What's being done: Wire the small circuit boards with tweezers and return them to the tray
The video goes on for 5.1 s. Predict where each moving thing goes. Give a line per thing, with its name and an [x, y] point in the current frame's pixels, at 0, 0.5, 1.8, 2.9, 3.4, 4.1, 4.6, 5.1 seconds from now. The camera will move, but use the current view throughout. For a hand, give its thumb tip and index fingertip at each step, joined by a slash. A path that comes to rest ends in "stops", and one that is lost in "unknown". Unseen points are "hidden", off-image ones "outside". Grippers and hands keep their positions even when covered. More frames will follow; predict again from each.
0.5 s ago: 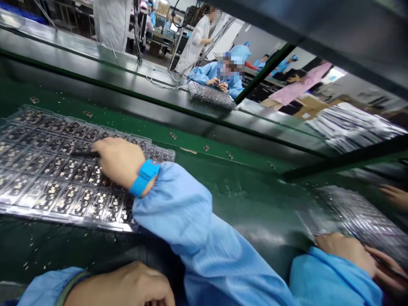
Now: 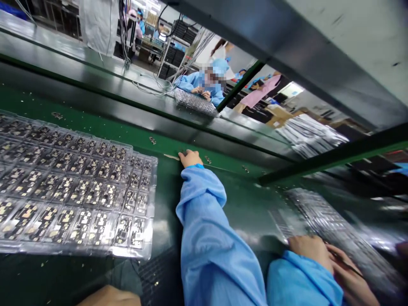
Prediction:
black tweezers: [140, 157] [191, 154] [161, 282] [186, 305] [195, 285] [175, 289] [172, 292] [185, 291]
small black circuit board: [199, 174] [188, 157] [121, 281] outside outside outside outside outside
thin black wire: hidden hidden [100, 250] [103, 257] [126, 294] outside [130, 305] [133, 283]
right hand: [182, 156]/[186, 154] [186, 154]/[185, 159] [136, 268]/[131, 285] [167, 284]/[149, 287] [175, 275]/[176, 267] [151, 287]/[152, 286] [148, 289]/[150, 284] [161, 286]/[163, 283]

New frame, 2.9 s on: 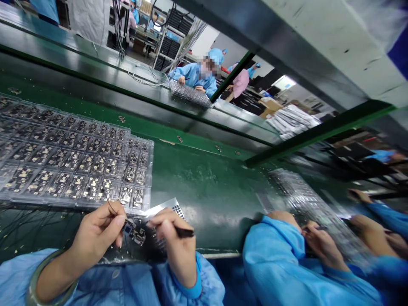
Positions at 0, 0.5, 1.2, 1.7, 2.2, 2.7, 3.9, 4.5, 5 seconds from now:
black tweezers: [178, 231] [187, 231] [171, 236] [169, 238] [180, 236] [170, 237] [172, 227] [171, 230] [182, 237]
small black circuit board: [135, 232] [142, 271] [135, 277] [136, 276] [138, 271] [138, 271] [140, 225] [139, 224] [142, 226]
thin black wire: [113, 208] [133, 236] [135, 248] [136, 246] [138, 231] [137, 235] [124, 208] [121, 206] [122, 210]
left hand: [127, 215]/[121, 226] [136, 254]/[138, 265] [135, 264]/[131, 274] [134, 263]/[131, 271] [135, 258]/[133, 265] [136, 260]/[133, 267] [137, 216]/[135, 224] [136, 215]/[134, 223] [133, 217]/[134, 223]
right hand: [165, 219]/[151, 225] [171, 224]/[172, 221] [152, 235]/[153, 236] [150, 237]/[152, 235] [160, 232]/[162, 232] [151, 237]/[153, 233] [159, 216]/[161, 218] [155, 219]/[157, 220] [172, 226]/[166, 227]

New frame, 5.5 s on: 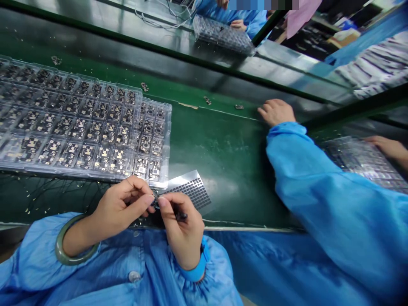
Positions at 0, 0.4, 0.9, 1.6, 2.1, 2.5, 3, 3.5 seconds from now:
black tweezers: [180, 214] [175, 234] [181, 239] [237, 226] [214, 230] [211, 225] [206, 219] [213, 233]
small black circuit board: [157, 202] [155, 209] [160, 208] [165, 209] [163, 212] [162, 216] [162, 215] [165, 215]
thin black wire: [134, 184] [125, 195] [128, 196] [119, 228] [104, 267] [108, 267] [105, 268] [114, 243]
left hand: [151, 195]/[146, 197] [149, 201]/[151, 196] [149, 203]/[152, 191] [150, 212]/[153, 215] [145, 222]/[158, 224] [142, 223]/[159, 225] [142, 223]/[157, 225] [147, 216]/[156, 223]
right hand: [160, 200]/[158, 203] [161, 209]/[158, 211] [165, 213]/[162, 209] [255, 232]/[212, 218] [193, 234]/[198, 222] [188, 229]/[195, 218] [188, 220]/[193, 213] [213, 234]/[210, 224]

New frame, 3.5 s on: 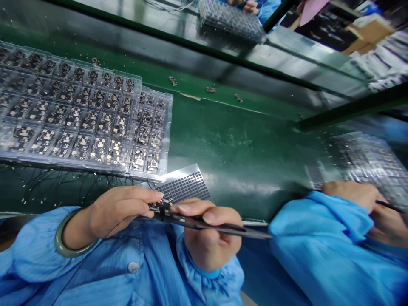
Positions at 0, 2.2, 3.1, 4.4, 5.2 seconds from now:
black tweezers: [210, 226] outside hidden [189, 216] [203, 223]
small black circuit board: [211, 89] [211, 89] hidden [162, 188] [162, 192]
left hand: [143, 208]/[152, 215] [148, 212]/[154, 208] [155, 195]/[160, 202] [149, 183]/[146, 183] [145, 185]/[144, 188]
right hand: [211, 227]/[208, 217] [1, 127]/[20, 127] unknown

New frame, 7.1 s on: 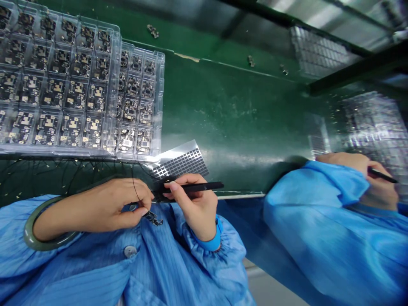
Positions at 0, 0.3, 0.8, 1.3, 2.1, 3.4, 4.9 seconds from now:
black tweezers: [191, 188] [197, 192] [193, 192] [198, 201] [223, 217] [173, 259] hidden
small black circuit board: [154, 218] [157, 210] [156, 208] [155, 209] [157, 208] [152, 200] hidden
thin black wire: [135, 184] [131, 176] [129, 173] [128, 171] [125, 174] [75, 218] hidden
left hand: [145, 209]/[146, 215] [148, 200]/[147, 205] [148, 198]/[147, 203] [148, 197]/[146, 203] [145, 195]/[147, 198] [142, 202]/[145, 196] [142, 188]/[146, 186]
right hand: [172, 182]/[176, 181] [184, 185]/[187, 181] [172, 187]/[177, 180] [174, 191]/[182, 188] [206, 200]/[191, 201] [162, 207]/[155, 202] unknown

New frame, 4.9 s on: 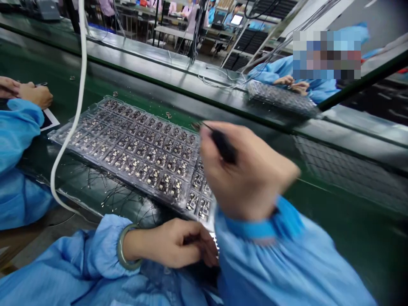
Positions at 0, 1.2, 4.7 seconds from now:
black tweezers: hidden [119, 129] [263, 161]
left hand: [209, 256]/[213, 256] [202, 273]/[225, 274] unknown

